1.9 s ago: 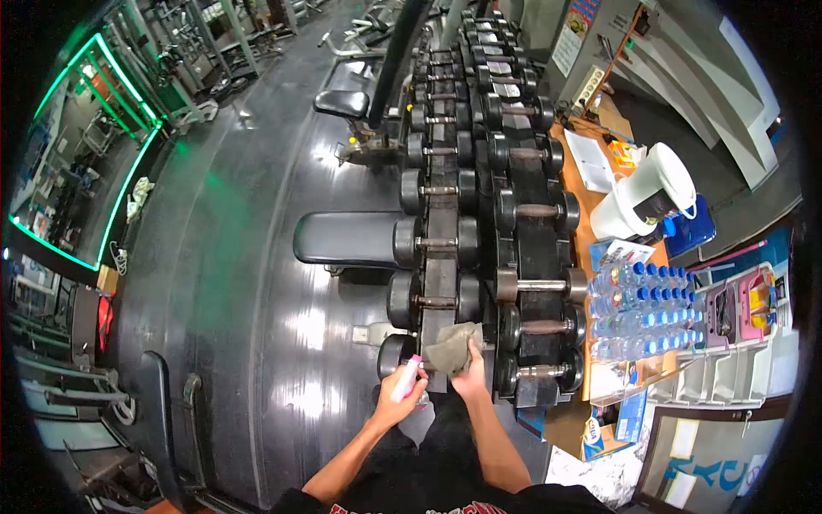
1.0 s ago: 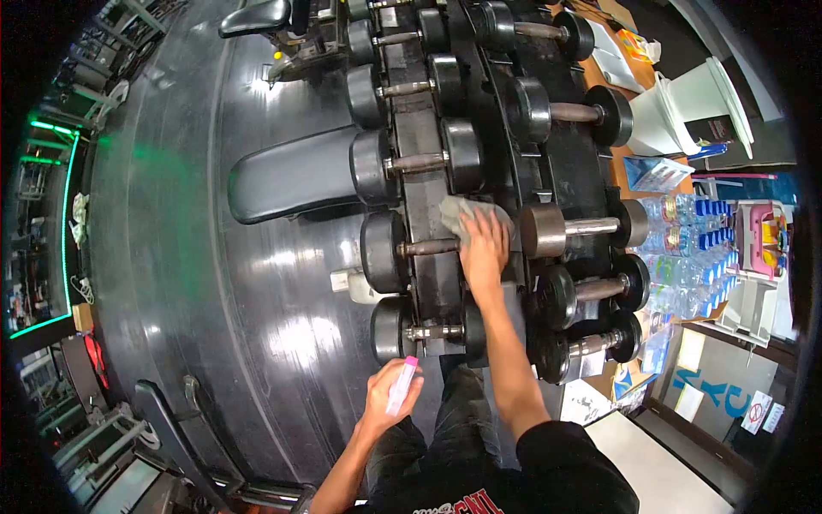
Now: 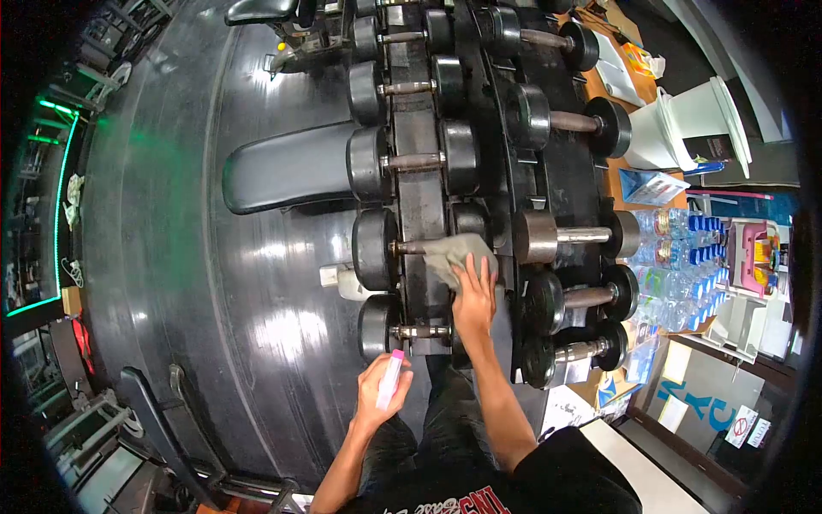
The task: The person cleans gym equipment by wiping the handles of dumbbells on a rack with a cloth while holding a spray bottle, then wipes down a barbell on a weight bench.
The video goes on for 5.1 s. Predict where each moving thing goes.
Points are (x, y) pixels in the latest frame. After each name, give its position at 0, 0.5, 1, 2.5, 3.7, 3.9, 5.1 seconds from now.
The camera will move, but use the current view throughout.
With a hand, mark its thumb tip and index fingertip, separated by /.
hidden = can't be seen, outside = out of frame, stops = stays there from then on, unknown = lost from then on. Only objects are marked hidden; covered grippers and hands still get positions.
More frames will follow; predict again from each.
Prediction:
spray bottle with pink nozzle: (389, 380) (385, 393) (376, 397) (371, 395) (371, 397) (368, 400) (327, 410)
grey-green cleaning cloth: (460, 260) (467, 267) (462, 248) (425, 261) (404, 289) (402, 279) (350, 217)
left hand: (408, 370)/(406, 361) (405, 381)/(401, 373) (392, 385)/(389, 378) (390, 383)/(385, 376) (389, 384)/(385, 378) (386, 387)/(382, 380) (342, 395)/(336, 389)
right hand: (463, 286)/(458, 263) (474, 273)/(483, 258) (458, 277)/(451, 257) (412, 254)/(411, 256) (399, 279)/(404, 275) (400, 264)/(405, 260) (362, 226)/(350, 214)

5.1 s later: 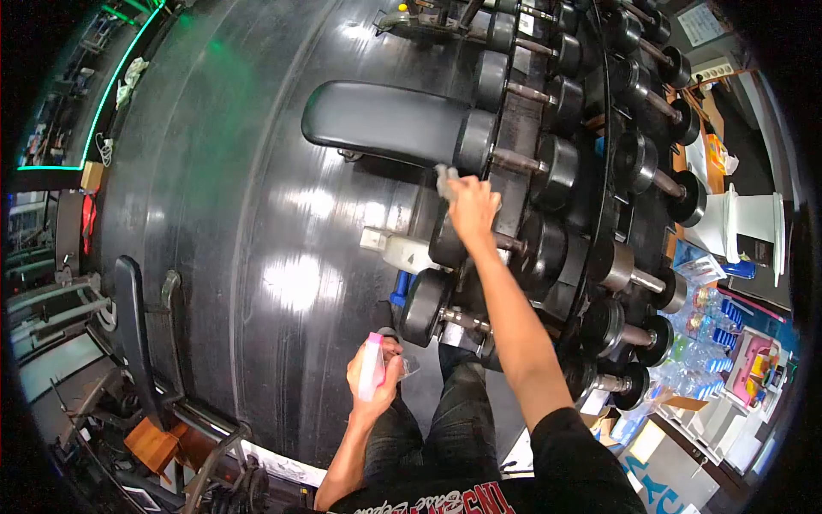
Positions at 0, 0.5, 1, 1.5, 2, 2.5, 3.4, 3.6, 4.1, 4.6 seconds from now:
spray bottle with pink nozzle: (372, 366) (375, 367) (379, 370) (406, 374) (423, 381) (417, 376) (458, 396) (460, 399) (461, 406) (437, 404)
grey-green cleaning cloth: (450, 184) (449, 237) (466, 297) (514, 317) (524, 304) (519, 355) (523, 325) (534, 318) (535, 310) (525, 314)
left hand: (396, 354)/(393, 346) (401, 355)/(394, 344) (405, 358)/(399, 348) (431, 365)/(427, 355) (447, 375)/(447, 366) (440, 378)/(442, 365) (474, 396)/(476, 390) (475, 399)/(480, 392) (477, 404)/(481, 398) (457, 404)/(458, 395)
right hand: (458, 196)/(451, 180) (444, 258)/(433, 240) (473, 293)/(476, 289) (505, 339)/(512, 318) (513, 312)/(518, 295) (503, 370)/(522, 354) (529, 329)/(531, 327) (533, 330)/(536, 327) (532, 323)/(531, 315) (514, 327)/(517, 312)

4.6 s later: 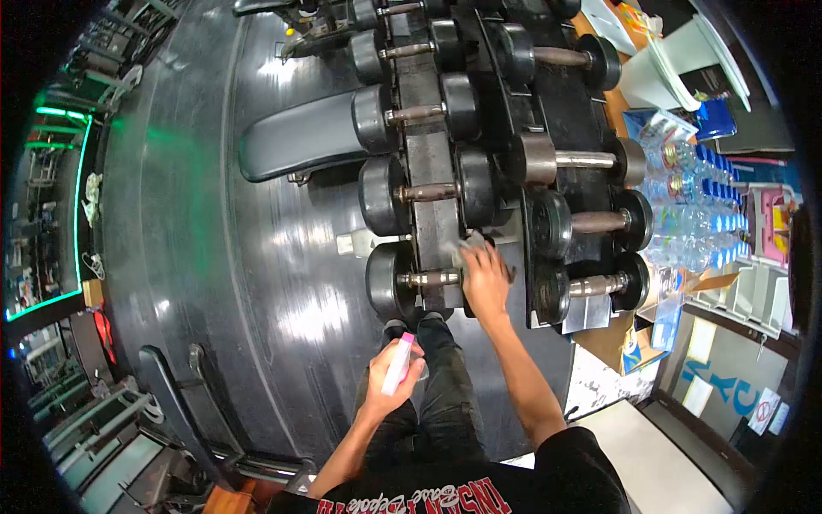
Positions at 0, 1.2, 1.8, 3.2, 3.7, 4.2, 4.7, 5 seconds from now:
spray bottle with pink nozzle: (399, 364) (355, 337) (334, 339) (359, 393) (353, 401) (369, 392) (386, 379) (377, 381)
grey-green cleaning cloth: (475, 248) (460, 306) (445, 246) (459, 288) (459, 277) (455, 282) (454, 228) (457, 230)
left hand: (421, 358)/(418, 348) (378, 334)/(374, 324) (356, 334)/(351, 324) (371, 378)/(361, 373) (366, 387)/(356, 382) (382, 375)/(373, 370) (399, 365)/(391, 358) (390, 363)/(381, 359)
right hand: (471, 265)/(466, 249) (481, 303)/(474, 289) (442, 254)/(446, 235) (457, 312)/(454, 303) (465, 310)/(458, 304) (461, 316)/(462, 310) (454, 268)/(446, 256) (450, 266)/(450, 258)

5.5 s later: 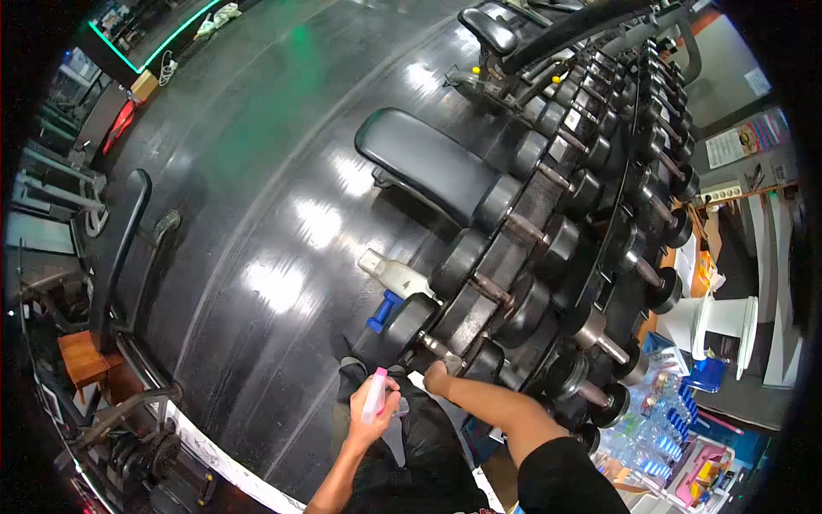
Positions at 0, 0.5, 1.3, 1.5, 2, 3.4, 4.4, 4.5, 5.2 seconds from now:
spray bottle with pink nozzle: (376, 396) (366, 397) (353, 397) (355, 396) (342, 395) (331, 385) (337, 379) (345, 378) (345, 381)
grey-green cleaning cloth: (451, 365) (451, 359) (470, 350) (415, 399) (487, 337) (436, 372) (408, 298) (413, 296) (384, 323)
left hand: (396, 391)/(393, 384) (387, 391)/(383, 382) (374, 390)/(370, 384) (376, 388)/(372, 382) (362, 388)/(359, 383) (353, 384)/(351, 378) (359, 371)/(355, 365) stops
right hand: (435, 386)/(432, 382) (446, 383)/(442, 376) (447, 378)/(442, 369) (429, 397)/(426, 394) (454, 356)/(454, 347) (435, 380)/(435, 376) (418, 319)/(410, 299) (412, 309)/(412, 293) (395, 345)/(383, 330)

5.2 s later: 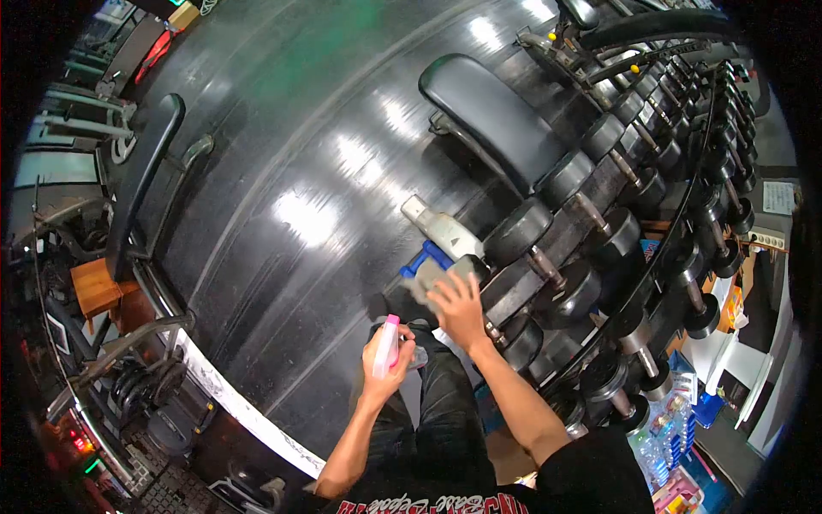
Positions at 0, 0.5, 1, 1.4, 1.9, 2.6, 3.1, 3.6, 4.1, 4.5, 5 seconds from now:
spray bottle with pink nozzle: (388, 347) (370, 357) (364, 381) (372, 388) (361, 391) (357, 372) (367, 366) (380, 366) (380, 364) (377, 366) (356, 365)
grey-green cleaning cloth: (433, 283) (462, 259) (463, 261) (442, 291) (417, 293) (464, 257) (500, 291) (474, 308) (445, 325) (466, 315) (488, 291)
left hand: (410, 338)/(406, 330) (391, 351)/(387, 345) (387, 372)/(383, 366) (392, 381)/(389, 375) (382, 382)/(379, 377) (378, 363)/(374, 356) (389, 360)/(386, 352) (403, 360)/(402, 352) (402, 360)/(400, 352) (399, 362)/(397, 353) (379, 359)/(376, 350)
right hand: (440, 308)/(431, 291) (458, 277)/(462, 259) (463, 278)/(467, 261) (449, 310)/(441, 293) (422, 325)/(416, 311) (466, 275)/(468, 258) (518, 287)/(519, 289) (473, 313)/(478, 309) (453, 310)/(450, 314) (480, 312)/(482, 309) (493, 287)/(499, 289)

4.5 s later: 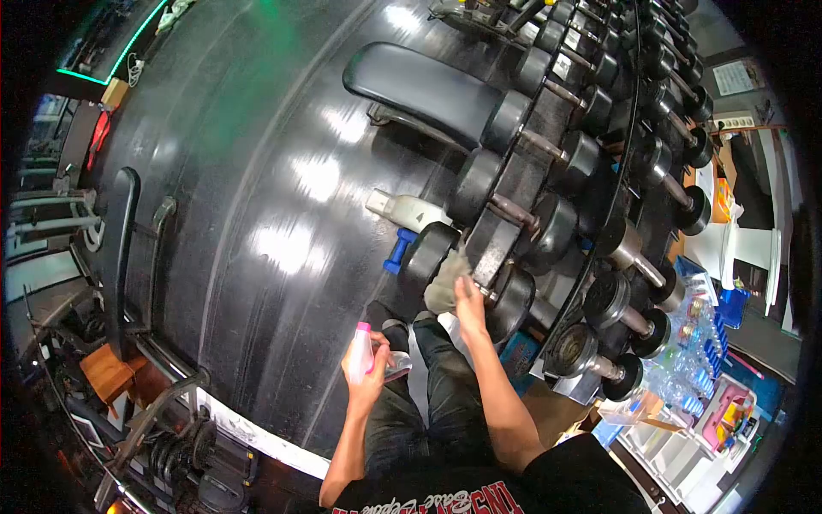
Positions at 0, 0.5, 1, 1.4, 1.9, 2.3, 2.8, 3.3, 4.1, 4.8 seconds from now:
spray bottle with pink nozzle: (363, 353) (343, 358) (352, 334) (340, 330) (314, 327) (311, 322) (306, 332) (312, 348) (326, 367) (379, 428)
grey-green cleaning cloth: (447, 283) (462, 252) (449, 273) (392, 233) (418, 228) (388, 274) (392, 303) (393, 295) (391, 280) (388, 311)
left hand: (384, 343)/(380, 335) (364, 346)/(358, 338) (370, 322)/(366, 316) (357, 317)/(352, 312) (328, 314)/(323, 309) (323, 308)/(317, 303) (319, 316)/(312, 309) (328, 326)/(322, 321) (345, 347)/(337, 341) (406, 414)/(403, 409)
right hand: (458, 274)/(462, 272) (464, 246)/(474, 248) (475, 259)/(456, 250) (399, 237)/(404, 232) (414, 236)/(416, 229) (394, 271)/(397, 268) (392, 292)/(398, 286) (396, 285)/(397, 278) (393, 276)/(397, 267) (394, 300)/(391, 286)

